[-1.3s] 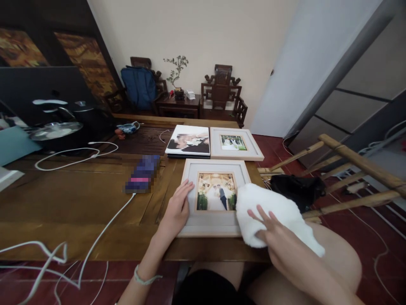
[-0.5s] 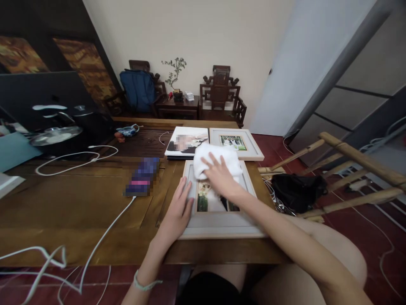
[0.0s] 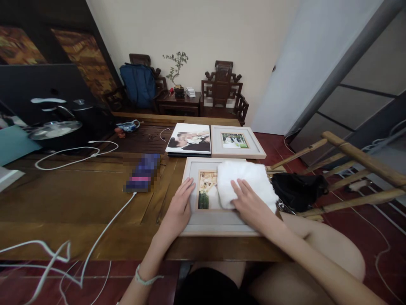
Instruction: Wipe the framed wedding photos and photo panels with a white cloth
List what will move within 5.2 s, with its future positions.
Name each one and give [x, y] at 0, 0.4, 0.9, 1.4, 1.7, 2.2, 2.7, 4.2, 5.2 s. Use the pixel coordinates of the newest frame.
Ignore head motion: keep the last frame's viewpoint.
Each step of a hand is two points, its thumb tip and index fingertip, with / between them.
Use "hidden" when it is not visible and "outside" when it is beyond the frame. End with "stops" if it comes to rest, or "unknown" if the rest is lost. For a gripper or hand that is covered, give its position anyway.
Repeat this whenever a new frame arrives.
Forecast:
white cloth: [245, 186] [245, 204] [244, 178] [243, 188] [240, 166] [245, 211] [238, 172] [215, 194] [273, 211]
left hand: [188, 197]/[198, 184] [188, 199]/[199, 185] [188, 197]/[198, 185] [188, 198]/[199, 185] [188, 198]/[199, 186] [188, 197]/[198, 184] [188, 197]/[199, 185] [191, 193]/[191, 175] [188, 197]/[197, 183]
right hand: [239, 204]/[234, 202] [244, 229]/[228, 220] [238, 194]/[229, 190] [242, 210]/[226, 200] [235, 182]/[224, 176] [246, 235]/[226, 228] [237, 189]/[226, 186] [208, 220]/[200, 217] [271, 233]/[255, 231]

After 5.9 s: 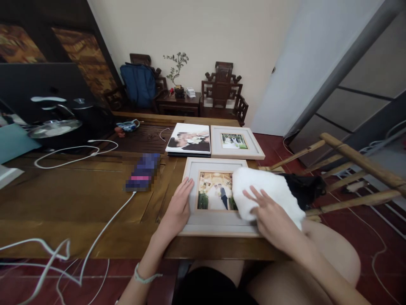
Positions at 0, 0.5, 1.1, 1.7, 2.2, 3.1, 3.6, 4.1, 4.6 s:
white cloth: [264, 196] [255, 171] [272, 223] [256, 213] [207, 158] [259, 220] [243, 177] [238, 189] [240, 194]
left hand: [187, 197]/[196, 181] [186, 200]/[198, 184] [187, 197]/[198, 184] [194, 198]/[200, 186] [190, 199]/[202, 189] [189, 198]/[199, 186] stops
right hand: [263, 219]/[249, 218] [250, 185]/[239, 180] [260, 248]/[244, 242] [245, 237]/[233, 233] [205, 171]/[201, 173] [276, 239]/[251, 237] [237, 192]/[229, 189] [235, 207]/[220, 200] [236, 215]/[223, 211]

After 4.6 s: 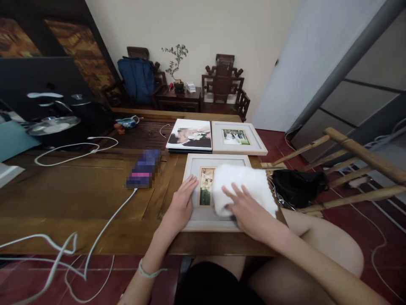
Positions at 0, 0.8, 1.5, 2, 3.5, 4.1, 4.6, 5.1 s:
white cloth: [242, 191] [235, 176] [213, 161] [217, 203] [259, 168] [235, 156] [277, 208] [256, 160]
left hand: [190, 194]/[201, 181] [190, 194]/[200, 181] [196, 192]/[194, 172] [188, 196]/[193, 173] [190, 195]/[206, 187] [189, 195]/[204, 187] [191, 192]/[200, 183] [194, 193]/[201, 181]
right hand: [239, 212]/[225, 207] [235, 196]/[220, 194] [206, 179]/[197, 172] [203, 241]/[192, 220] [256, 182]/[244, 179] [231, 167]/[227, 170] [271, 227]/[259, 228] [252, 173]/[243, 171]

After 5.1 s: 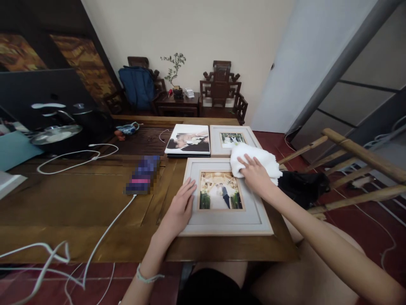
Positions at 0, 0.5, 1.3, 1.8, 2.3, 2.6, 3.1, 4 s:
white cloth: [254, 163] [265, 218] [249, 216] [236, 158] [243, 224] [237, 182] [233, 187] [213, 188]
left hand: [193, 197]/[200, 185] [194, 195]/[200, 183] [194, 196]/[200, 184] [193, 197]/[201, 186] [194, 198]/[201, 186] [194, 198]/[201, 187] [194, 198]/[201, 186] [190, 196]/[186, 174]
right hand: [251, 175]/[242, 174] [276, 242]/[253, 245] [255, 241]/[234, 235] [234, 175]/[222, 169] [235, 257]/[218, 245] [227, 203]/[218, 196] [229, 209]/[216, 205] [207, 212]/[194, 206]

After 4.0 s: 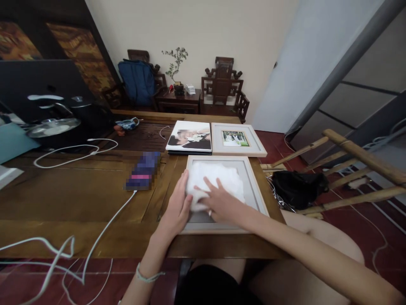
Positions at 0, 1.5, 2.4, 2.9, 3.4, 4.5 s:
white cloth: [214, 186] [240, 152] [260, 178] [255, 174] [267, 209] [248, 224]
left hand: [191, 194]/[187, 172] [199, 197]/[202, 182] [192, 194]/[201, 183] stops
right hand: [208, 210]/[195, 204] [246, 175]/[223, 165] [269, 199]/[248, 195] [261, 192]/[239, 183] [262, 238]/[241, 223] [256, 259]/[229, 246]

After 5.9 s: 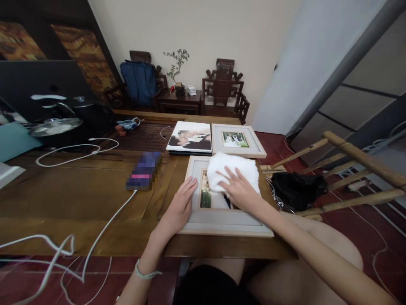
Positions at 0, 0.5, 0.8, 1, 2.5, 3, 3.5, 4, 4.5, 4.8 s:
white cloth: [233, 175] [229, 198] [216, 210] [216, 178] [267, 208] [240, 162] [246, 226] [244, 160] [245, 214] [237, 189]
left hand: [191, 196]/[201, 183] [194, 195]/[200, 182] [190, 190]/[194, 178] [194, 193]/[192, 175] [196, 194]/[200, 181] stops
right hand: [227, 191]/[215, 186] [219, 221]/[208, 215] [204, 241]/[194, 232] [207, 198]/[198, 193] [259, 232]/[243, 223] [243, 180]/[224, 173] [255, 260]/[225, 249] [245, 176]/[229, 171] [251, 241]/[225, 235] [244, 211]/[221, 205]

